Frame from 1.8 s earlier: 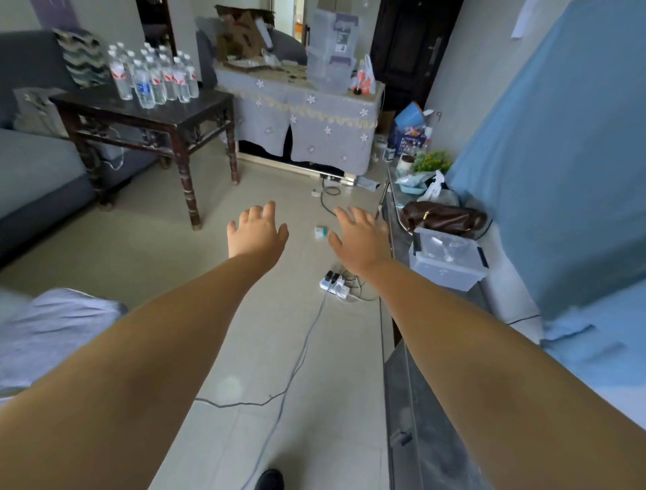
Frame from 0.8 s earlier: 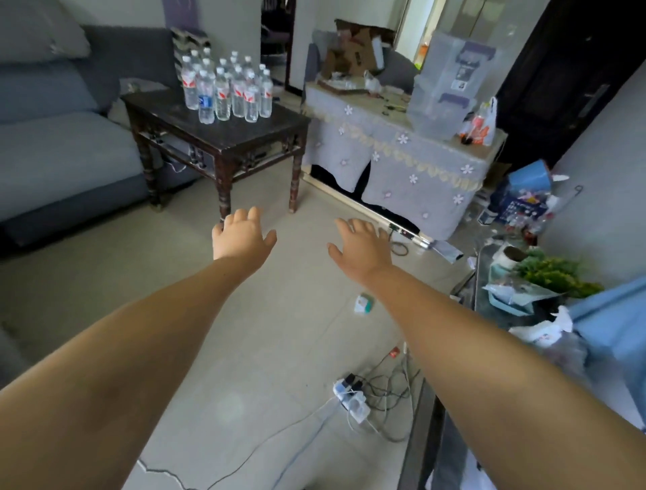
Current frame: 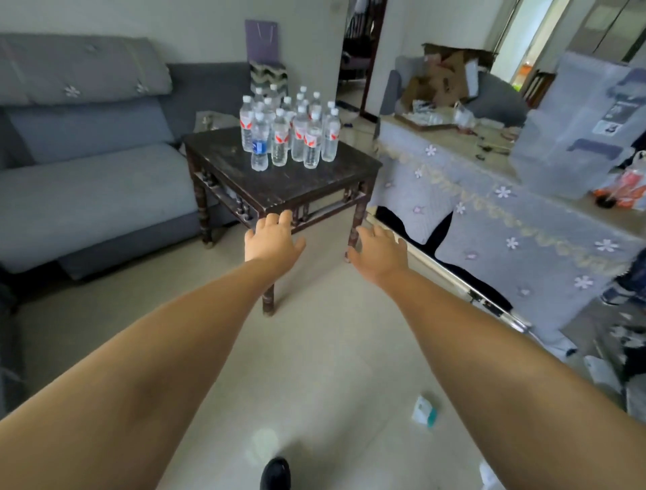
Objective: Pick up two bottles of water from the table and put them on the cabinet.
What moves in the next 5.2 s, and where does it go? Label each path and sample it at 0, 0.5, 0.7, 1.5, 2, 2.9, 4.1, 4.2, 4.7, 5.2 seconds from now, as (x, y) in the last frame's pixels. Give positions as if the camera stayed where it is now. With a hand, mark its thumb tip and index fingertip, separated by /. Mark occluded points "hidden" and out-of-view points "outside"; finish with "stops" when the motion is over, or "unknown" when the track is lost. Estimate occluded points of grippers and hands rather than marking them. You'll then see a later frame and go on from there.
clear water bottle with red label: (313, 140) (313, 140) (313, 140) (313, 140) (313, 140) (362, 147) (556, 373) (582, 418) outside outside
clear water bottle with red label: (330, 135) (330, 135) (330, 135) (330, 135) (330, 134) (390, 154) (582, 471) outside outside outside
left hand: (302, 236)/(286, 213) (312, 163)/(299, 148) (320, 151)/(308, 138) (316, 141)/(303, 132) (321, 144)/(307, 138) (370, 148)/(363, 149) (563, 390)/(575, 385) (590, 441)/(604, 435) outside outside
right hand: (351, 248)/(359, 233) (349, 172)/(355, 164) (353, 153)/(358, 145) (331, 138)/(343, 131) (323, 138)/(334, 135) (383, 150)/(394, 152) (574, 436)/outside outside outside outside

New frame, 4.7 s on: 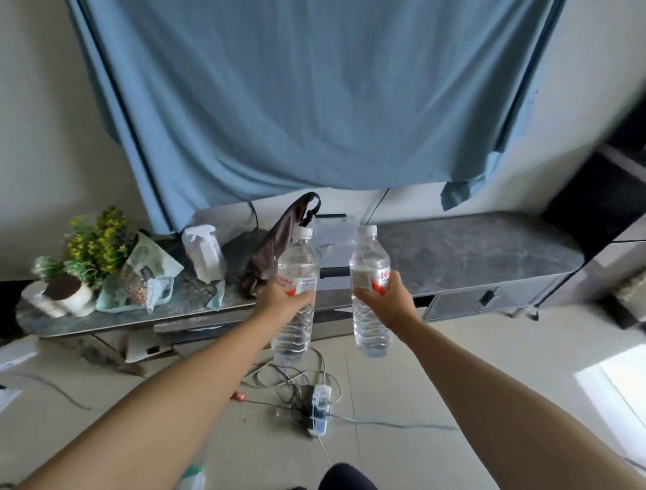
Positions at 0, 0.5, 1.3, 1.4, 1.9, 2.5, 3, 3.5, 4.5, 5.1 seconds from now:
clear water bottle with red label: (296, 295) (387, 251) (550, 198) (554, 195) (559, 168) (539, 192) (535, 198) (542, 194) (542, 194) hidden
clear water bottle with red label: (370, 291) (455, 271) (636, 221) (632, 218) (610, 176) (560, 194) (553, 203) (564, 194) (564, 194) hidden
left hand: (315, 292)/(291, 282) (408, 252)/(384, 240) (569, 203)/(549, 195) (571, 199)/(551, 193) (570, 173)/(554, 168) (545, 199)/(535, 192) (540, 206)/(530, 197) (536, 195)/(514, 186) (472, 171)/(457, 171) (410, 252)/(386, 253)
right hand: (353, 290)/(375, 279) (438, 265)/(460, 263) (616, 219)/(638, 218) (614, 216)/(634, 217) (595, 176)/(612, 176) (550, 193)/(561, 192) (544, 205)/(556, 202) (561, 194)/(580, 182) (482, 180)/(469, 171) (408, 238)/(385, 234)

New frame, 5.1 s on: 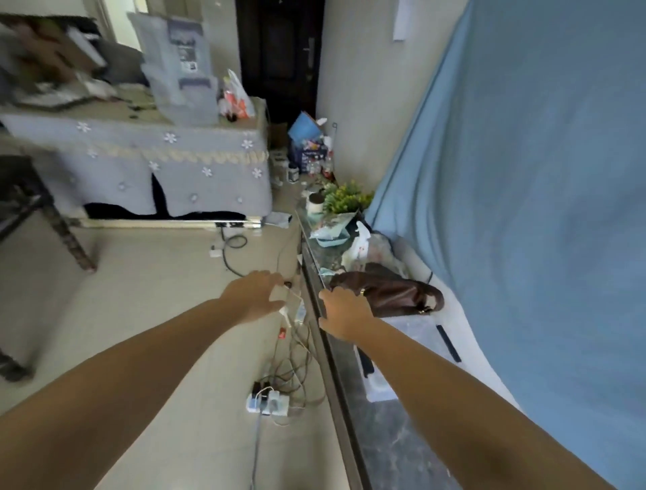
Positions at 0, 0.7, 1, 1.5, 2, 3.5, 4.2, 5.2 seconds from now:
clear water bottle with blue label: hidden outside outside outside outside outside outside (160, 168)
clear water bottle with red label: hidden outside outside outside outside outside outside (185, 172)
left hand: (286, 299)/(284, 281) (176, 258)/(166, 249) (102, 217)/(92, 210) (5, 182)/outside outside outside outside (161, 175)/(165, 172)
right hand: (318, 312)/(323, 294) (194, 256)/(192, 244) (126, 214)/(127, 206) (37, 181)/(38, 176) outside outside outside (177, 176)/(199, 180)

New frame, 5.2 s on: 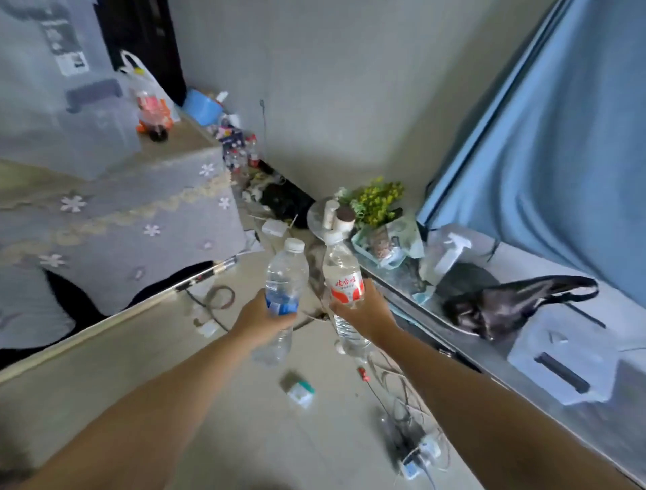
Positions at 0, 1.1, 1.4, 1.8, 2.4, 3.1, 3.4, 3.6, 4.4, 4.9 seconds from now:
clear water bottle with blue label: (283, 301) (567, 330) outside outside outside outside outside outside outside outside
clear water bottle with red label: (345, 293) outside outside outside outside outside outside outside outside outside
left hand: (297, 314)/(285, 302) (586, 347)/(566, 326) outside outside outside outside outside outside outside outside
right hand: (330, 304)/(350, 289) (641, 369)/outside outside outside outside outside outside outside outside outside

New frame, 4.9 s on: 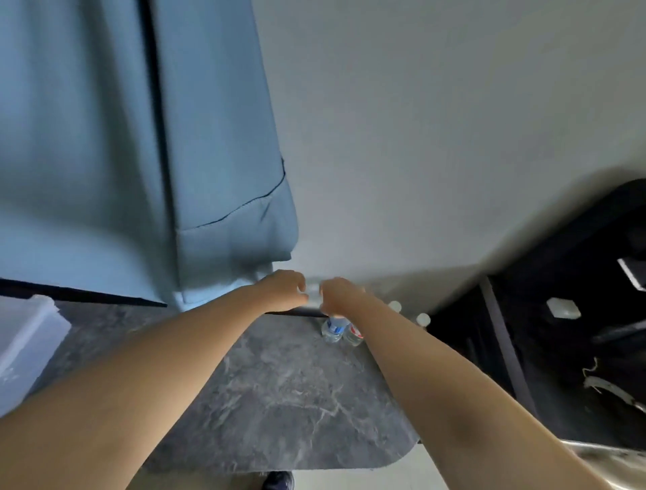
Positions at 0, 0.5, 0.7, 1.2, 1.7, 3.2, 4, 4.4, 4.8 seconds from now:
left hand: (304, 296)/(303, 292) outside outside unknown
right hand: (329, 306)/(325, 298) (24, 387)/(46, 362) outside outside unknown

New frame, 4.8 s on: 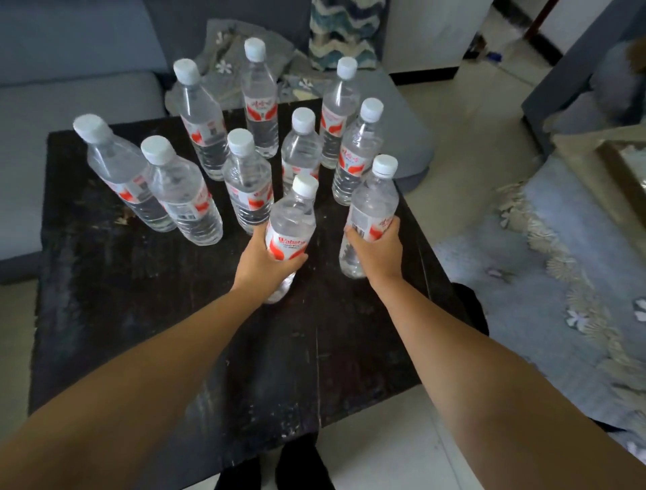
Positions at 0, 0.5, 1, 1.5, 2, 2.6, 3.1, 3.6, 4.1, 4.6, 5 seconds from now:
clear water bottle with red label: (289, 237) (369, 293) outside hidden hidden hidden hidden hidden hidden hidden hidden
clear water bottle with red label: (369, 216) (474, 328) outside hidden hidden hidden hidden hidden hidden hidden hidden
left hand: (305, 256)/(278, 224) (390, 308)/(367, 272) outside unknown
right hand: (346, 229)/(373, 217) (442, 319)/(481, 319) outside unknown

